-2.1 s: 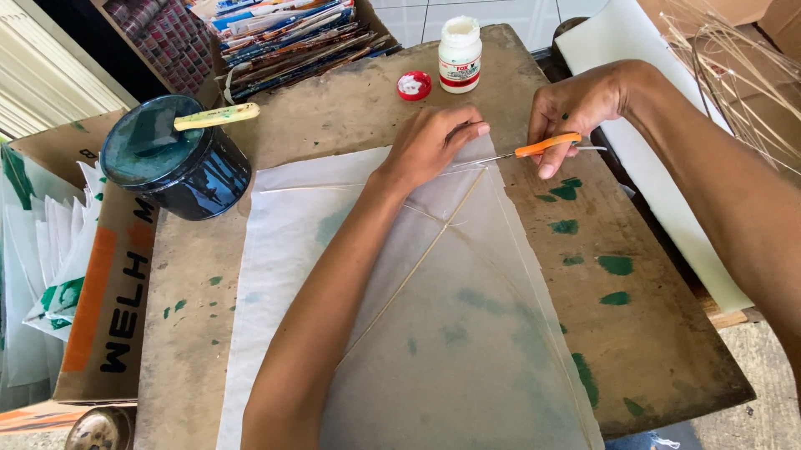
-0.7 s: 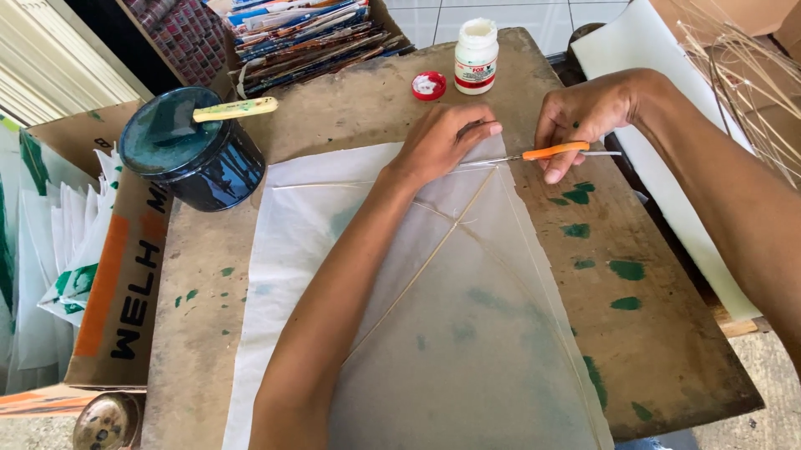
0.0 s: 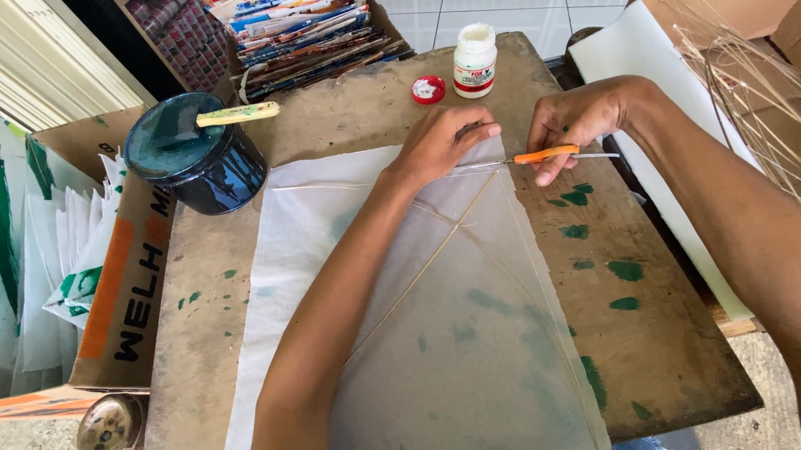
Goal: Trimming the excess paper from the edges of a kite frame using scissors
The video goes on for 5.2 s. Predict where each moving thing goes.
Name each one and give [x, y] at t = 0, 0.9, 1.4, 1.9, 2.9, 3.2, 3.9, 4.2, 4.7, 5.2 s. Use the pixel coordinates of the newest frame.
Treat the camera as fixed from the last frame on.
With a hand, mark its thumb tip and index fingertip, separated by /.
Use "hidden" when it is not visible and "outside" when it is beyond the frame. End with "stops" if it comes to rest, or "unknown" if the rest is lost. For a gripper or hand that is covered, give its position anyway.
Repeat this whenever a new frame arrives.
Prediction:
orange-handled scissors: [531, 157] [525, 158] [523, 163] [522, 163] [506, 161] [503, 163] [502, 163] [502, 163] [494, 162] [490, 162]
thin white paper strip: [598, 155] [594, 155] [592, 154] [591, 154] [584, 153] [582, 153] [582, 153] [581, 154] [568, 156] [568, 156]
left hand: [499, 127]/[485, 137] [496, 125]/[479, 137] [470, 141]/[455, 144] [466, 135]/[443, 150] [462, 135]/[447, 144] stops
right hand: [539, 186]/[552, 181] [536, 187]/[551, 180] [534, 197]/[538, 186] [533, 192]/[534, 191] [515, 191]/[524, 184] [513, 193]/[521, 186] [512, 193]/[518, 185] [513, 195]/[520, 185] [505, 196]/[510, 186] [502, 193]/[502, 185]

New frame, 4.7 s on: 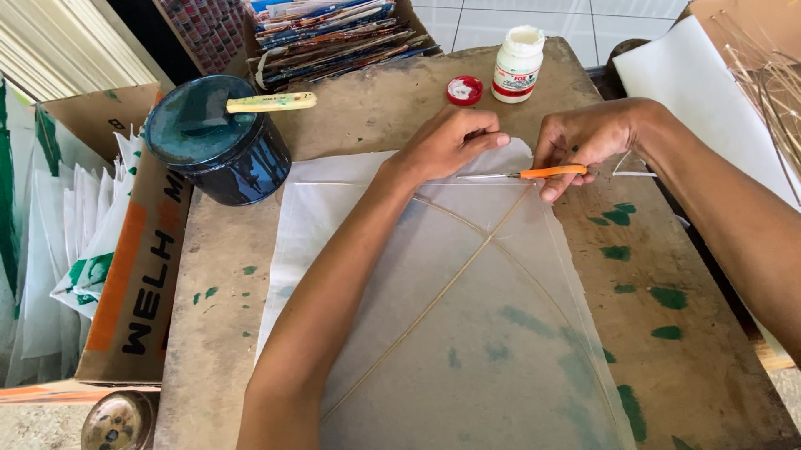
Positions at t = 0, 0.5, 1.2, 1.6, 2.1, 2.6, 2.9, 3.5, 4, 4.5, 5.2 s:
orange-handled scissors: [536, 172] [531, 172] [523, 172] [518, 171] [513, 172] [511, 174] [514, 173] [502, 169] [501, 171] [499, 171] [489, 171]
left hand: [505, 139]/[486, 148] [504, 139]/[487, 148] [505, 139]/[486, 147] [504, 138]/[488, 146] [505, 136]/[488, 145] [487, 134]/[449, 152] stops
right hand: [546, 210]/[549, 199] [543, 206]/[541, 197] [534, 206]/[533, 198] [526, 204]/[528, 197] [523, 204]/[528, 195] [522, 207]/[520, 197] [525, 205]/[514, 194] [512, 204]/[509, 188] [510, 200]/[512, 183] [508, 203]/[510, 185] [496, 200]/[498, 182]

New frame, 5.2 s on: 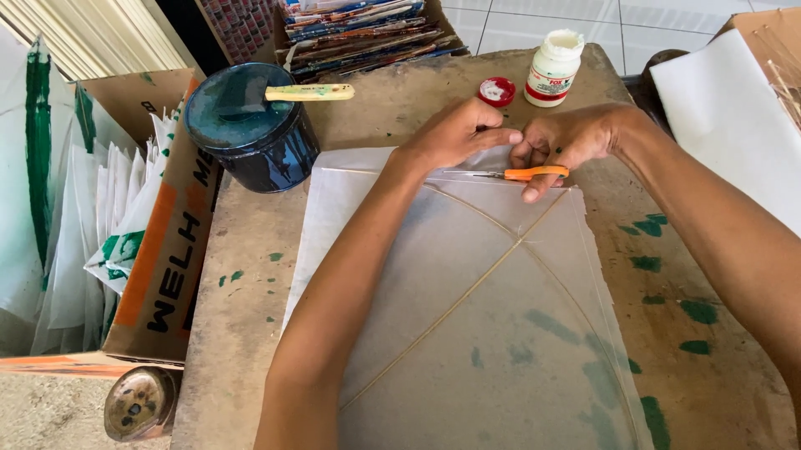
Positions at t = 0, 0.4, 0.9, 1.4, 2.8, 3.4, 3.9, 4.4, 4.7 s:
orange-handled scissors: [519, 174] [513, 173] [514, 172] [504, 170] [494, 173] [494, 172] [486, 169] stops
left hand: [519, 141]/[481, 150] [520, 140]/[481, 148] [519, 140]/[482, 149] [520, 139]/[484, 147] [497, 98]/[465, 146] [450, 128]/[421, 148] stops
right hand: [525, 202]/[528, 185] [518, 201]/[521, 186] [523, 201]/[525, 184] [511, 197]/[515, 180] [500, 205]/[506, 187] [502, 205]/[502, 186] [491, 200]/[493, 185] [485, 200]/[489, 188] [483, 200]/[489, 186]

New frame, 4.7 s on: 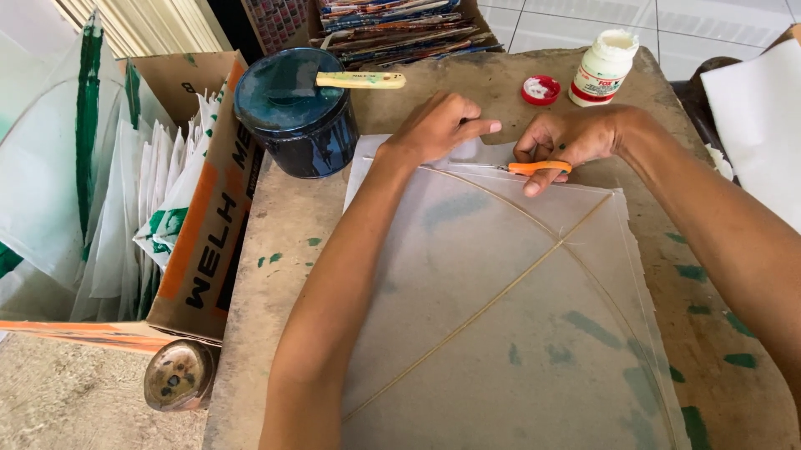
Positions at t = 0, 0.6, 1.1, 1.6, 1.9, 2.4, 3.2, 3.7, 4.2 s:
orange-handled scissors: [523, 167] [517, 167] [512, 166] [509, 166] [507, 165] [506, 164] [497, 164] [492, 165] [496, 169]
left hand: [496, 129]/[461, 140] [495, 128]/[461, 141] [496, 127]/[461, 140] [495, 126]/[461, 139] [497, 126]/[462, 139] [495, 125]/[461, 139] [495, 123]/[462, 138] [495, 117]/[460, 135] [477, 100]/[445, 143]
right hand: [525, 198]/[531, 184] [519, 199]/[525, 185] [514, 199]/[521, 186] [511, 200]/[519, 185] [509, 199]/[517, 185] [507, 196]/[513, 184] [500, 195]/[509, 183] [494, 194]/[504, 181] [498, 202]/[511, 186]

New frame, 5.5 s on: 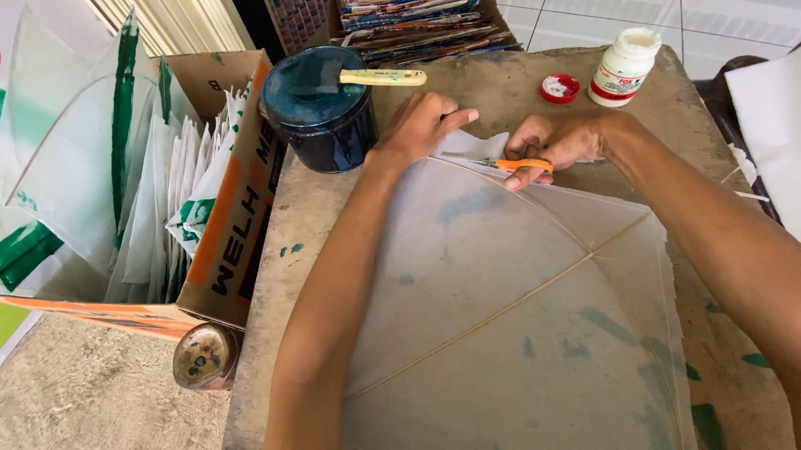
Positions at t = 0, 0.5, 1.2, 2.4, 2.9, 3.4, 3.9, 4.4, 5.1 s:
orange-handled scissors: [508, 165] [509, 165] [504, 162] [491, 160] [490, 161] [494, 162] [491, 163] [487, 158] [483, 158]
left hand: [474, 114]/[441, 136] [473, 114]/[442, 137] [473, 115]/[440, 137] [472, 115]/[441, 134] [472, 115]/[440, 134] [454, 99]/[428, 127] [479, 123]/[455, 136] stops
right hand: [505, 195]/[524, 185] [504, 196]/[523, 184] [501, 195]/[518, 183] [485, 186]/[506, 177] [481, 190]/[502, 180] [488, 195]/[509, 181] [484, 193]/[507, 180] [479, 186]/[501, 177] [478, 183]/[497, 176]

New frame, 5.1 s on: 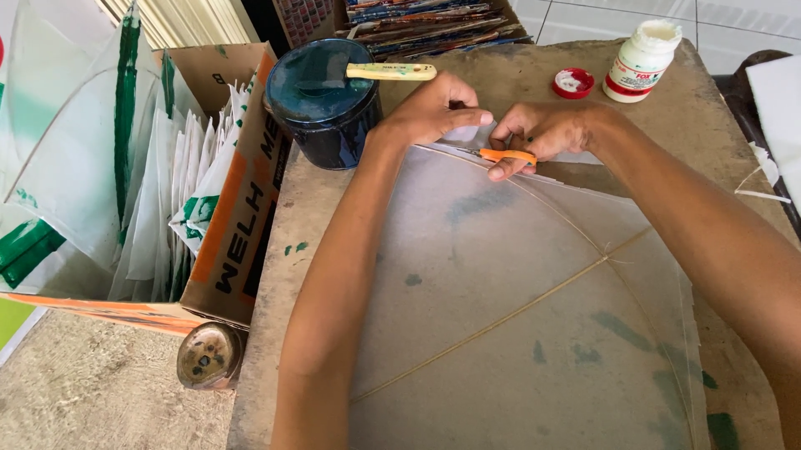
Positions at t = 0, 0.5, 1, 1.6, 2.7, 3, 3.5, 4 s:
orange-handled scissors: [493, 155] [487, 151] [487, 151] [485, 152] [481, 147] [479, 147] [471, 145] [466, 144]
left hand: [491, 118]/[465, 129] [491, 116]/[466, 128] [492, 111]/[458, 124] [464, 101]/[449, 115] [460, 120]/[468, 120] stops
right hand: [488, 180]/[507, 173] [483, 176]/[508, 164] [484, 177]/[504, 168] [482, 180]/[498, 173] [478, 180]/[490, 171] [476, 178]/[488, 169] [475, 175]/[484, 164] [466, 173]/[493, 163]

